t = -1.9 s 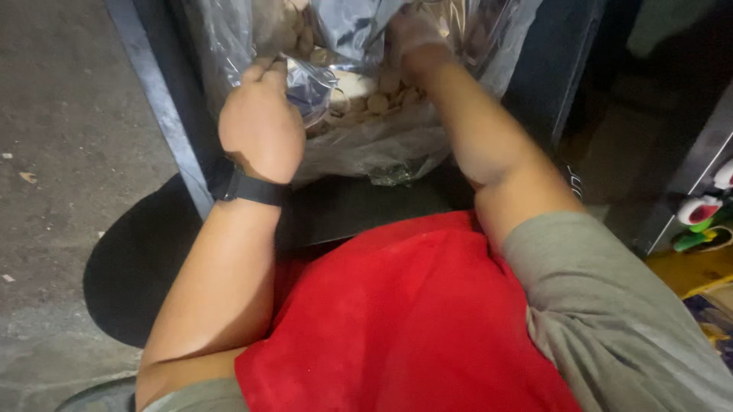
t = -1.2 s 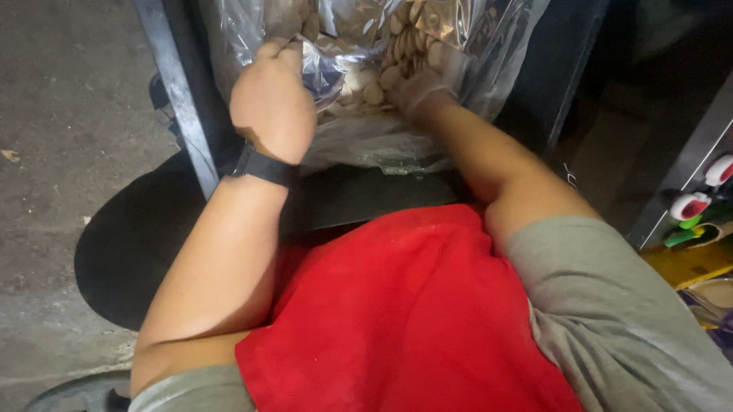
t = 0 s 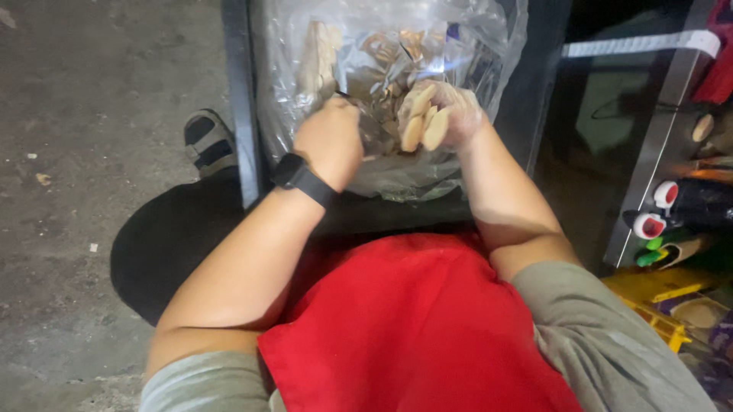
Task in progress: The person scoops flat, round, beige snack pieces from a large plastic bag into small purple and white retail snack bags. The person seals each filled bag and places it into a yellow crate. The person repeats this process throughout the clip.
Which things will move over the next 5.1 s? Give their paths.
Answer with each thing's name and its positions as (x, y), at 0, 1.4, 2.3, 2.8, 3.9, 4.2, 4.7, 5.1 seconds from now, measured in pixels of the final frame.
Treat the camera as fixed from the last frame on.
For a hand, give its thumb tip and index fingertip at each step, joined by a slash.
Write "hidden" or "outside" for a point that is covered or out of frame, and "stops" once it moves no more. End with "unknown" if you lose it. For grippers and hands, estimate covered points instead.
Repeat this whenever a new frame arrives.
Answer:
purple and white snack bag: (348, 105) (364, 121) (341, 114) (343, 110) (342, 119) (333, 102) (325, 99) (364, 71)
handful of round beige snacks: (424, 121) (372, 107) hidden hidden hidden hidden hidden hidden
left hand: (347, 129)/(351, 126) (358, 117)/(362, 108) (312, 118)/(319, 97) (316, 108)/(323, 95) (320, 104)/(329, 80) (306, 99)/(316, 71) (311, 92)/(316, 68) (339, 51)/(310, 8)
right hand: (425, 109)/(412, 110) (364, 134)/(357, 112) (374, 174)/(360, 141) (394, 147)/(391, 145) (382, 148)/(384, 148) (390, 144)/(391, 144) (342, 115)/(334, 91) (393, 91)/(393, 82)

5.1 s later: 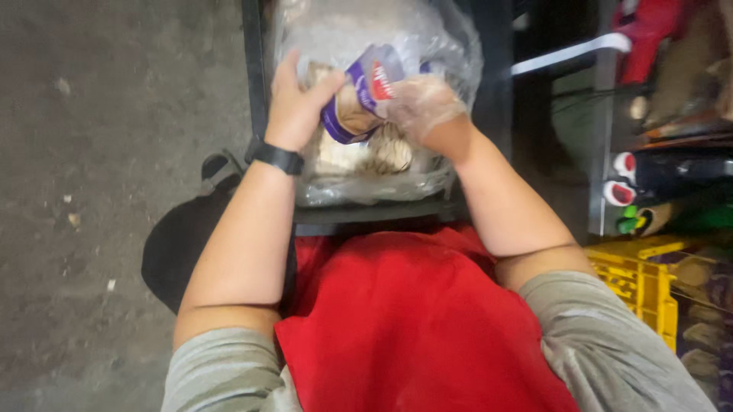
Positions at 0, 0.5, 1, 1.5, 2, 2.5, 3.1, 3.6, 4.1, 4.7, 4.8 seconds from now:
purple and white snack bag: (361, 96) (408, 109) (511, 153) (667, 317) (665, 294) hidden hidden hidden hidden hidden hidden
purple and white snack bag: hidden hidden hidden hidden hidden hidden hidden (354, 88) (365, 104) (367, 85) (378, 72)
left hand: (340, 81)/(315, 55) (399, 134)/(399, 89) (368, 122)/(363, 91) (329, 124)/(329, 103) (320, 124)/(316, 105) (328, 136)/(327, 117) (319, 97)/(310, 78) (320, 82)/(311, 65) (336, 114)/(326, 102) (363, 105)/(361, 109) (372, 106)/(371, 108)
right hand: (386, 108)/(385, 102) (438, 120)/(439, 118) (529, 175)/(540, 169) (652, 335)/(668, 346) (681, 310)/(720, 301) (628, 297)/(640, 281) (478, 145)/(486, 151) (353, 76)/(375, 42) (380, 78)/(386, 77) (390, 109)/(386, 97) (385, 108)/(378, 98)

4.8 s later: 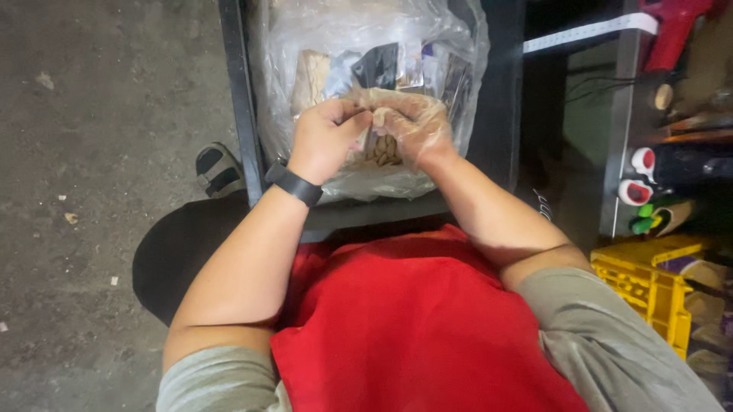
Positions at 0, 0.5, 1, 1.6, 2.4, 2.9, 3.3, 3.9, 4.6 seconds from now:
purple and white snack bag: (373, 78) (362, 97) (364, 105) (364, 112) (381, 107) (390, 109) (376, 103) (375, 106) (373, 112)
left hand: (367, 115)/(366, 115) (373, 110)/(375, 106) (374, 113)/(377, 111) (375, 137)/(368, 128) (347, 100)/(322, 75) (350, 102)/(335, 103) (339, 95)/(330, 97) (336, 103)/(340, 83) (335, 96)/(330, 96)
right hand: (382, 116)/(374, 104) (384, 113)/(380, 108) (388, 116)/(387, 107) (355, 156)/(361, 145) (411, 123)/(411, 98) (413, 105)/(395, 100) (405, 112)/(398, 104) (404, 101)/(383, 97) (400, 108)/(389, 112)

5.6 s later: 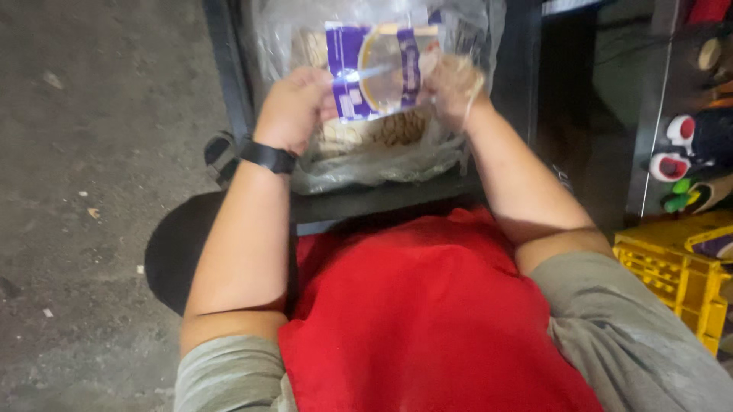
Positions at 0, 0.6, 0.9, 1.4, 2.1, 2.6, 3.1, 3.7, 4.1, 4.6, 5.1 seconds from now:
purple and white snack bag: (381, 71) (331, 135) (341, 124) (343, 127) (347, 120) (357, 107) (361, 114) (352, 110) (355, 111) (357, 107) (357, 97)
handful of round beige snacks: hidden hidden hidden hidden (429, 104) (376, 104) hidden hidden hidden hidden hidden
left hand: (325, 77)/(332, 81) (311, 126)/(313, 127) (314, 126)/(321, 122) (320, 128)/(324, 125) (320, 112)/(324, 113) (354, 115)/(360, 114) (352, 114)/(355, 106) (333, 125)/(339, 107) (334, 121)/(340, 106) (333, 116)/(340, 106) (336, 108)/(340, 98)
right hand: (435, 84)/(423, 73) (347, 147)/(339, 137) (413, 116)/(406, 88) (415, 114)/(415, 110) (420, 107)/(414, 98) (383, 124)/(369, 119) (370, 127)/(361, 112) (407, 147)/(394, 133) (407, 136)/(401, 125) (396, 140)/(396, 133) (427, 75)/(403, 74)

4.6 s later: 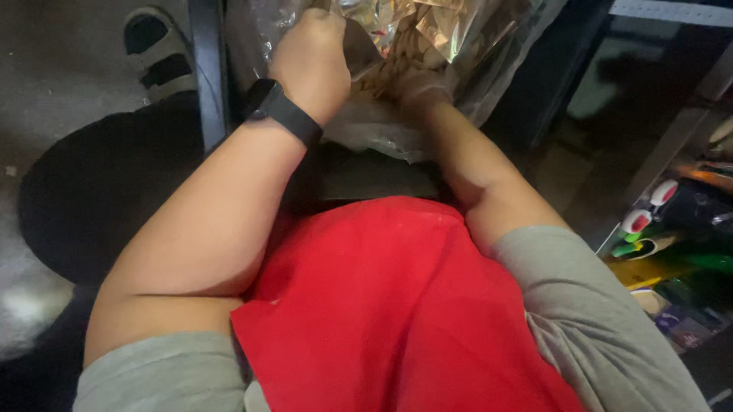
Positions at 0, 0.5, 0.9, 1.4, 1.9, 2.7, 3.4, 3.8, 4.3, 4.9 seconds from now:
purple and white snack bag: (360, 48) (363, 33) (385, 53) (383, 42) (370, 40) (378, 51) (335, 47) (343, 47) (334, 85) (440, 37)
handful of round beige snacks: hidden (443, 77) (422, 56) (414, 51) (389, 60) hidden hidden hidden hidden hidden
left hand: (326, 49)/(338, 37) (332, 39)/(340, 26) (388, 66)/(381, 67) (368, 55)/(374, 51) (363, 48)/(372, 39) (347, 46)/(354, 31) (321, 44)/(322, 13) (326, 37)/(332, 14) (356, 32)/(371, 12) (410, 56)/outside
right hand: (384, 94)/(385, 83) (453, 38)/(424, 22) (441, 65)/(421, 53) (423, 66)/(413, 34) (393, 70)/(373, 51) (417, 35)/(416, 10) (397, 80)/(393, 70) (392, 28)/(394, 17) (360, 79)/(347, 53) (467, 91)/(484, 42)

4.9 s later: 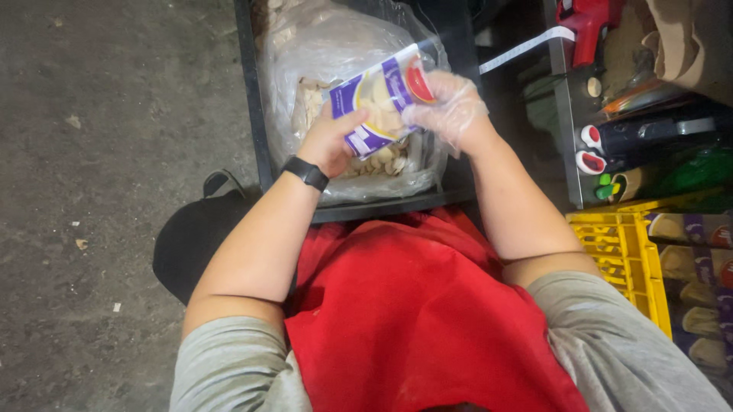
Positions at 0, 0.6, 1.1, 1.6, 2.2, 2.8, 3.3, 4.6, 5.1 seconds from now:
purple and white snack bag: (381, 101) (394, 103) (703, 200) (647, 294) (677, 295) hidden hidden hidden hidden
purple and white snack bag: hidden hidden hidden hidden hidden hidden hidden (367, 139) (357, 110)
left hand: (367, 111)/(370, 86) (380, 137)/(378, 91) (347, 144)/(341, 114) (324, 144)/(320, 121) (316, 149)/(314, 127) (324, 149)/(316, 126) (308, 116)/(299, 101) (341, 134)/(333, 130) (353, 119)/(362, 117)
right hand: (407, 116)/(404, 91) (425, 96)/(426, 78) outside (641, 310)/(650, 301) (675, 327)/(688, 317) (643, 271)/(650, 262) (430, 132)/(435, 133) (398, 121)/(393, 118) (369, 122)/(367, 126)

